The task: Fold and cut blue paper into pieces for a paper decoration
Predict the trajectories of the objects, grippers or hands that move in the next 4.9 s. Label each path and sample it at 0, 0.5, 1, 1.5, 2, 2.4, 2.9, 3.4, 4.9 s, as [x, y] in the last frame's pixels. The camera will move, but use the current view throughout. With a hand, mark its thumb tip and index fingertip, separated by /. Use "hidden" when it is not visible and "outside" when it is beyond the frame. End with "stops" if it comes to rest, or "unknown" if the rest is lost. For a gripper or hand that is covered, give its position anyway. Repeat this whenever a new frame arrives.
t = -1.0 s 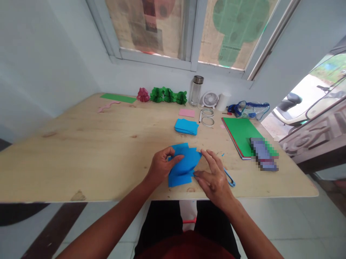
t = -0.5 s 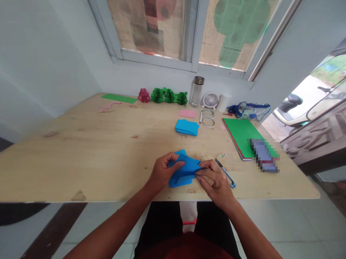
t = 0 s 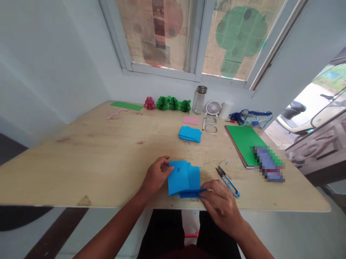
blue paper sheet with a dark spot: [183, 180] [187, 194] [188, 195] [191, 195] [195, 189] [196, 193] [145, 129] [182, 154] [184, 158]
blue paper sheet: hidden hidden hidden hidden hidden hidden [189, 171] [189, 174] [186, 187]
left hand: [173, 166]/[170, 167] [176, 178]/[179, 166] [181, 181]/[181, 162] [186, 171]/[192, 160] [183, 210]/[199, 199] [190, 206]/[201, 197] [145, 137]/[138, 155] [179, 161]/[172, 175] [189, 174]/[188, 160]
right hand: [204, 197]/[199, 199] [205, 223]/[199, 227] [207, 223]/[201, 229] [211, 222]/[206, 231] [216, 217]/[211, 221] [221, 219]/[214, 216] [204, 189]/[198, 180] [202, 178]/[201, 176] [191, 184]/[189, 182]

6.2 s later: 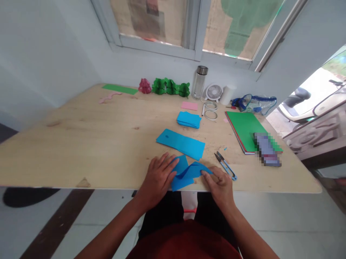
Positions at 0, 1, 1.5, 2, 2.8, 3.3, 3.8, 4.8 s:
blue paper sheet: [190, 171] [183, 150] [182, 141] [186, 142] [183, 142] stops
blue paper sheet: [182, 183] [182, 183] [182, 183] [182, 183] [182, 183] [182, 183] [178, 181] [192, 153]
left hand: [174, 174]/[180, 162] [167, 148]/[171, 143] [172, 131]/[181, 130] [180, 147]/[185, 137] [178, 153]/[182, 141] [177, 148]/[181, 135] [173, 160]/[178, 147] [184, 169]/[177, 138]
right hand: [203, 171]/[201, 175] [203, 154]/[204, 161] [197, 153]/[194, 150] [197, 152]/[198, 147] [182, 156]/[181, 148] [186, 164]/[184, 153] [182, 196]/[178, 179] [192, 155]/[196, 166]

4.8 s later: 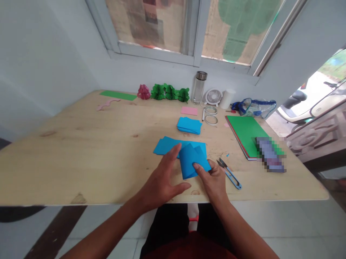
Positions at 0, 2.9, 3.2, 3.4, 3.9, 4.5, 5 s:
blue paper sheet: [194, 160] [180, 156] [185, 156] [187, 153] [179, 157] [174, 157] [173, 156]
left hand: [187, 180]/[179, 147] [184, 149]/[182, 144] [186, 147]/[190, 145] [182, 151]/[185, 150] [166, 158]/[168, 159] [159, 162]/[155, 152] [157, 165]/[157, 158]
right hand: [195, 165]/[200, 176] [191, 154]/[189, 145] [191, 152]/[187, 144] [193, 152]/[191, 154] [196, 154]/[189, 155] [189, 154]/[185, 155] [188, 153]/[184, 154]

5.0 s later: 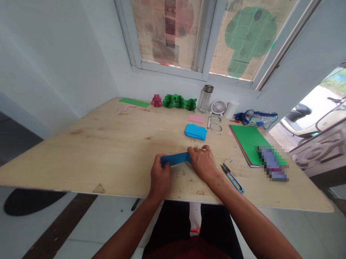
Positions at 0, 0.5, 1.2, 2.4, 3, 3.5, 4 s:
blue paper sheet: [181, 158] [181, 160] [185, 161] [191, 164] [185, 170] stops
left hand: [167, 164]/[167, 157] [167, 167]/[168, 161] [167, 166]/[167, 160] [171, 167]/[174, 163] [178, 169]/[179, 174] [179, 170]/[176, 173] [178, 171]/[176, 171]
right hand: [195, 155]/[190, 156] [196, 157]/[193, 159] [194, 158]/[194, 160] [208, 162]/[203, 157] [184, 191]/[183, 176] [222, 182]/[220, 170] [233, 181]/[232, 174]

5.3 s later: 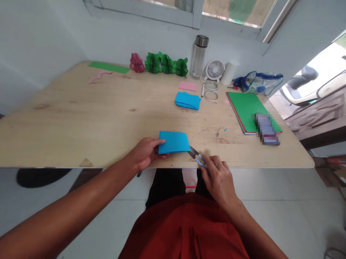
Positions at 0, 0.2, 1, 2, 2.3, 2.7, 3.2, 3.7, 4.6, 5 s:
blue paper sheet: [174, 145] [174, 145] [176, 148] [178, 148] [179, 148] [179, 148] [179, 148] [183, 157] stops
blue-handled thread snips: [198, 158] [198, 162] [196, 164] [196, 162] [195, 162] [194, 160] [195, 159] [198, 165] [200, 162] [201, 165]
right hand: [203, 167]/[201, 158] [204, 172]/[200, 162] [199, 173]/[195, 162] [199, 172]/[195, 161] [197, 172]/[195, 161] [197, 170]/[193, 159] [198, 168]/[194, 159] [201, 175]/[197, 163] stops

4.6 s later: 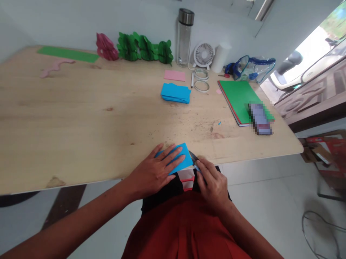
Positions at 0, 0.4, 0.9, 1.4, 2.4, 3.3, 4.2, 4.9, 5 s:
blue paper sheet: [177, 158] [180, 157] [178, 158] [178, 159] [178, 163] [187, 158] [189, 157] stops
blue-handled thread snips: [196, 163] [197, 166] [195, 169] [195, 166] [193, 162] [206, 159] [214, 163] [215, 166] [216, 165]
left hand: [176, 176]/[184, 159] [179, 171]/[188, 157] [178, 173]/[188, 160] [177, 174]/[187, 161] [174, 175]/[188, 166] [173, 173]/[188, 166] [185, 170]/[190, 162] [184, 165]/[186, 163] [184, 165]/[185, 163]
right hand: [201, 173]/[195, 162] [200, 174]/[195, 162] [197, 178]/[193, 165] [196, 175]/[192, 164] [196, 173]/[193, 161] [206, 165]/[205, 152] [216, 169]/[216, 156] stops

